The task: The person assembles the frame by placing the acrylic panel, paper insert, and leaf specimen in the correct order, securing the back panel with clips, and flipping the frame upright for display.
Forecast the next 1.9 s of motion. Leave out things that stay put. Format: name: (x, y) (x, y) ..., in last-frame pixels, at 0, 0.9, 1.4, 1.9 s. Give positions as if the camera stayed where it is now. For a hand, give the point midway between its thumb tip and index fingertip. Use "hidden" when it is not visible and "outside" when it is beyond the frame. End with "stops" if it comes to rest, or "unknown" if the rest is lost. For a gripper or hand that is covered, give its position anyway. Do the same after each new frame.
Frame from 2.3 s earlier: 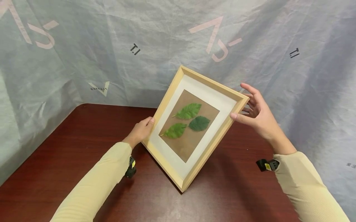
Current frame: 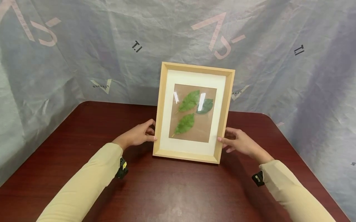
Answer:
wooden picture frame with three green leaves: (193, 113) (191, 108) stops
left hand: (159, 134) (160, 129) stops
right hand: (220, 137) (217, 129) (218, 128) (217, 126)

